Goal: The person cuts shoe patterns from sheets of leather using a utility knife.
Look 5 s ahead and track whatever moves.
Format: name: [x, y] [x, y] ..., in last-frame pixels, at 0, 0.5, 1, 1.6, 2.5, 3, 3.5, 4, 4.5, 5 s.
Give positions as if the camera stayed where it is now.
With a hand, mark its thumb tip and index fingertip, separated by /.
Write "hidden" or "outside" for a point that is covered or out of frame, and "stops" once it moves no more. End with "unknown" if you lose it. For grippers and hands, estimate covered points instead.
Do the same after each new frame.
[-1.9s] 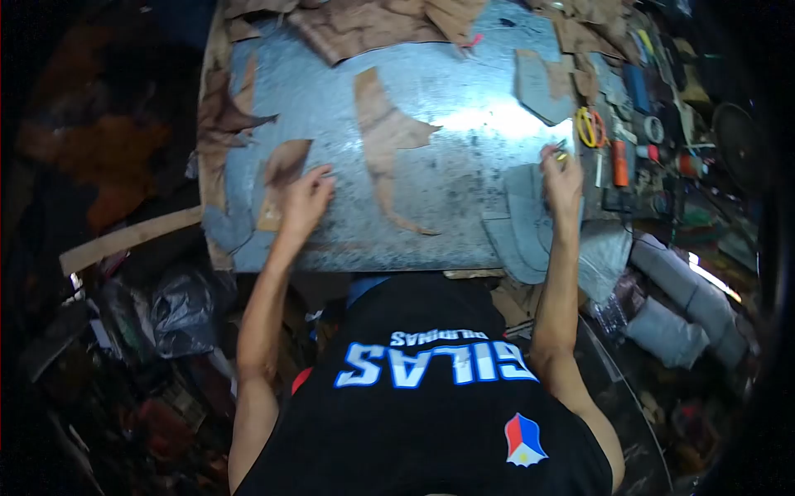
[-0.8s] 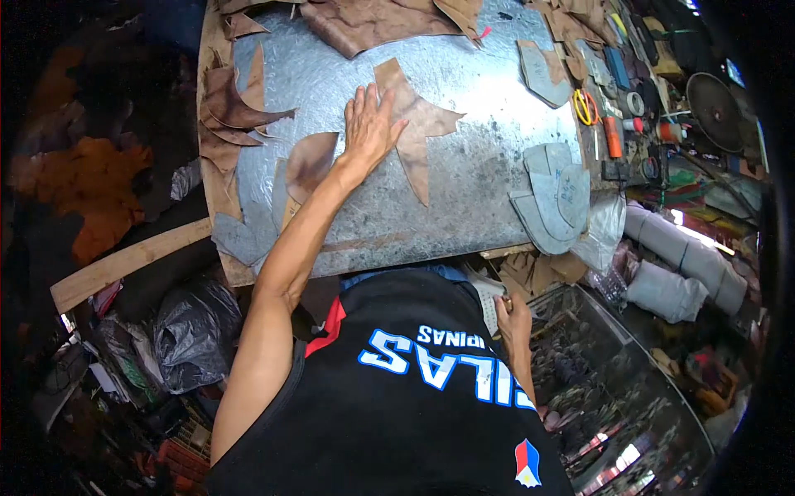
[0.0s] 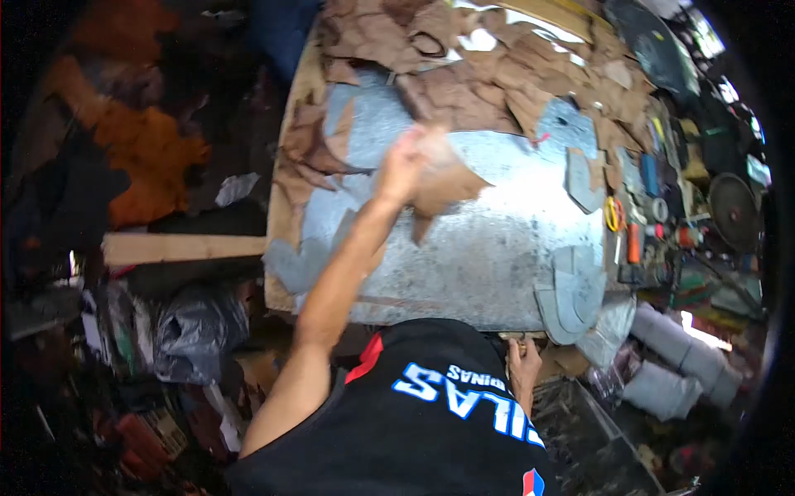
utility knife: [522, 347] [526, 324] [521, 275] [517, 278] [518, 274] [524, 291] [523, 291] [528, 286] [527, 287] [523, 274]
pointed leather offcut: [443, 184] [336, 144] [326, 143] stops
large brown leather sheet: [527, 87] [527, 87] [528, 83] [531, 93] [471, 185] stops
dark-stained leather shoe cutout: [373, 221] [373, 221] [373, 221] [373, 221] [373, 221] [380, 217] [419, 245] [449, 250] [466, 235] [399, 195]
left hand: [424, 156]/[424, 133] [339, 127]/[328, 104] [517, 113]/[510, 119] [524, 137]/[524, 133] [451, 285]/[445, 291] [385, 242]/[364, 212] [429, 269]/[413, 263] [436, 256]/[425, 231] [452, 235]/[444, 229] [385, 194]/[377, 190]
right hand: [513, 341]/[518, 343] [514, 317]/[517, 323] [510, 268]/[507, 276] [507, 269]/[504, 276] [505, 271]/[504, 277] [511, 288]/[512, 292] [511, 287]/[512, 293] [516, 281]/[516, 288] [514, 283]/[515, 289] [511, 272]/[510, 269]

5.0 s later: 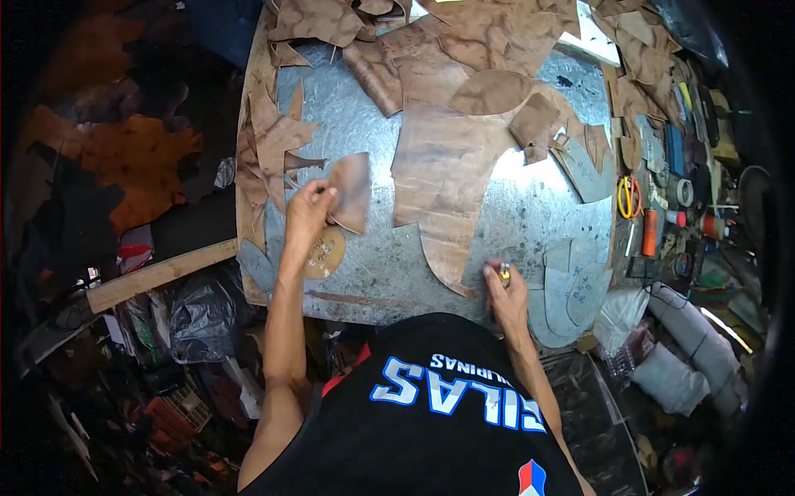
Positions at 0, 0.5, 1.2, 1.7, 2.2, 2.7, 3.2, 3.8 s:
utility knife: [504, 273] [487, 251] [531, 251] [548, 200] [539, 212] [537, 227] [541, 231] [545, 223]
large brown leather sheet: [447, 151] [459, 152] [456, 225] [466, 228] [470, 230] [467, 232] [460, 228] [468, 227]
dark-stained leather shoe cutout: [349, 191] [328, 198] stops
leaf-shaped leather piece: [489, 92] [489, 92] [489, 92] [489, 92] [411, 117] [455, 128] [462, 126] [272, 130]
small angular leather scrap: [535, 125] [535, 125] [535, 125] [535, 125] [535, 125] [535, 125] [494, 127] [273, 145]
left hand: [334, 191]/[330, 185] [417, 132]/[405, 114] [373, 221]/[371, 211] [400, 267]/[396, 269] [388, 135]/[382, 124] [430, 160]/[440, 142] [463, 116]/[465, 89] [260, 131]/[255, 125]
right hand: [488, 272]/[490, 265] [480, 220]/[485, 211] [526, 259]/[532, 255] [549, 212]/[557, 204] [542, 224]/[548, 212] [541, 239]/[544, 224] [543, 242]/[547, 229] [549, 233]/[551, 220]

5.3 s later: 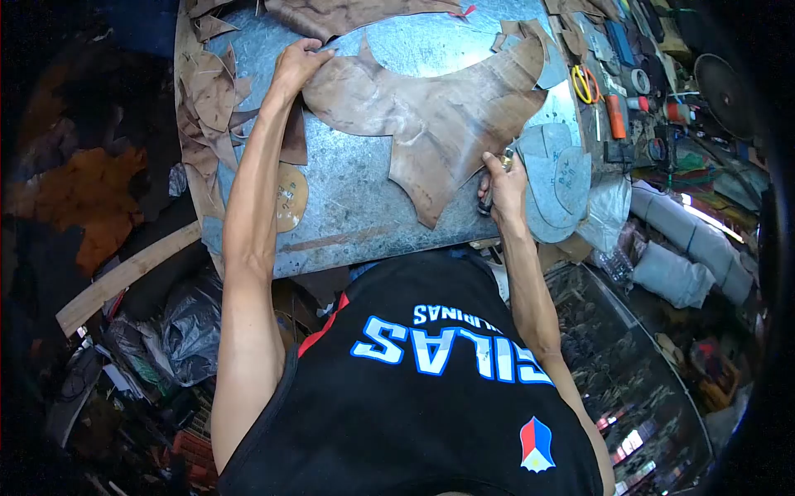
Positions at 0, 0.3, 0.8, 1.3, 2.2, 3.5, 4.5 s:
utility knife: [506, 161] [515, 147] [480, 115] [488, 175] [488, 182] [456, 182] [574, 189]
large brown leather sheet: [435, 118] [436, 125] [397, 133] [399, 139] [405, 129] [381, 115] [381, 118]
dark-stained leather shoe cutout: [294, 136] [294, 136] [294, 136] [280, 119] [411, 180] [366, 164] [313, 135]
left hand: [333, 51]/[318, 45] [318, 95]/[314, 87] [282, 189]/[262, 177] [281, 104]/[271, 95] [399, 166]/[388, 166] [352, 158]/[346, 150] [382, 210]/[367, 174]
right hand: [488, 154]/[494, 155] [494, 142]/[498, 147] [466, 121]/[466, 117] [476, 183]/[481, 184] [476, 184]/[479, 188] [448, 184]/[449, 180] [554, 186]/[588, 176]

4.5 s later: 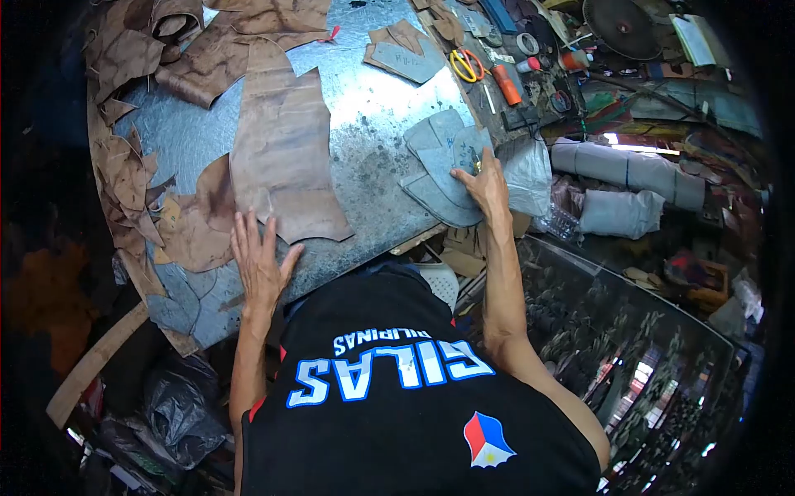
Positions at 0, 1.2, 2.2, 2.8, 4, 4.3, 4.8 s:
utility knife: [478, 166] [348, 181] [344, 226] [365, 208] [285, 242] [285, 194] [280, 191]
worn yellowish pattern template: [468, 151] [305, 194] [302, 205] [303, 205] [312, 216] [325, 215] [322, 215]
left hand: [294, 246]/[271, 216] [281, 236]/[267, 216] [305, 238]/[287, 209] [306, 237]/[291, 212] [341, 215]/[319, 203] [340, 233]/[330, 201] unknown
right hand: [456, 171]/[489, 149] [337, 190]/[333, 189] [345, 229]/[333, 205] [357, 218]/[343, 198] [280, 244]/[284, 222] [273, 191]/[286, 175] [272, 182]/[285, 171]

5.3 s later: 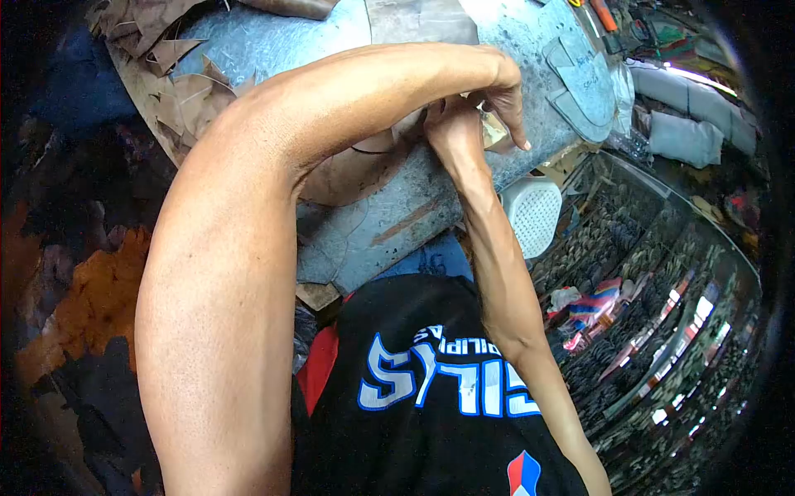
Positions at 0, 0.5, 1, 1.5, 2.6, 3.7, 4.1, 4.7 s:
utility knife: [441, 105] [438, 124] [444, 132] [451, 139] [473, 152] [488, 159] [497, 159] [506, 156]
left hand: [523, 157]/[480, 114] [521, 166]/[468, 127] [523, 167]/[479, 127] [530, 154]/[493, 112] [500, 129]/[490, 107] [463, 115]/[470, 94] [464, 113]/[469, 96] [472, 128]/[467, 95]
right hand: [434, 97]/[438, 90] [434, 121]/[434, 107] [432, 125]/[442, 106] [440, 133]/[442, 118] [468, 153]/[464, 134] [494, 164]/[482, 147] [503, 163]/[492, 151] [514, 158]/[502, 147]

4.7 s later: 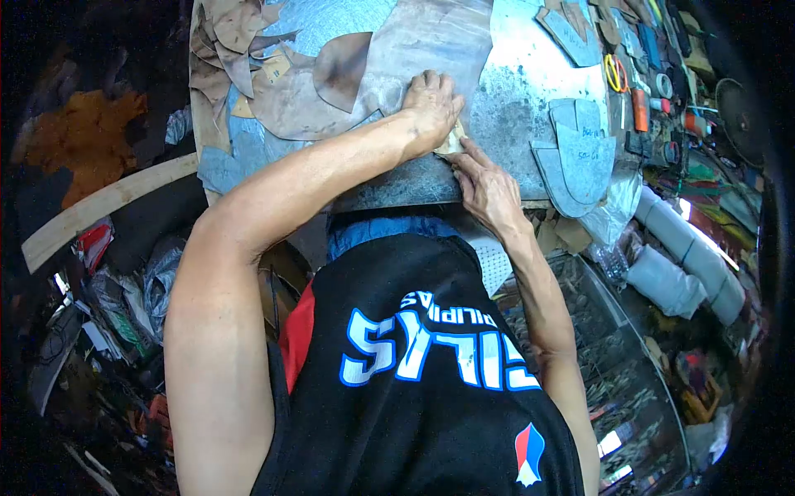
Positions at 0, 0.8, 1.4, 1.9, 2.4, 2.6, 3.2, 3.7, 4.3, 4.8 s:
utility knife: [456, 169] [474, 156] [492, 152] [445, 84] [444, 89] [447, 93] [473, 142] [482, 195] [468, 163] [538, 165]
worn yellowish pattern template: [450, 136] [449, 132] [446, 127] [438, 108] [438, 108] [441, 109] [443, 118] [445, 120] [393, 121] [400, 120]
plain brown leather shoe cutout: hidden hidden hidden hidden hidden hidden hidden hidden [447, 127] [495, 118]
left hand: [438, 132]/[449, 100] [431, 128]/[444, 101] [433, 132]/[446, 100] [432, 124]/[432, 100] [430, 125]/[433, 98] [429, 127]/[431, 105] [432, 135]/[434, 105] [431, 138]/[433, 106] [405, 194]/[416, 162] [410, 172]/[416, 143]
right hand: [463, 175]/[456, 159] [491, 164]/[477, 150] [508, 157]/[495, 146] [454, 91]/[449, 75] [451, 89]/[445, 76] [454, 90]/[447, 79] [478, 146]/[473, 132] [480, 194]/[483, 179] [461, 162]/[475, 149] [517, 147]/[521, 151]

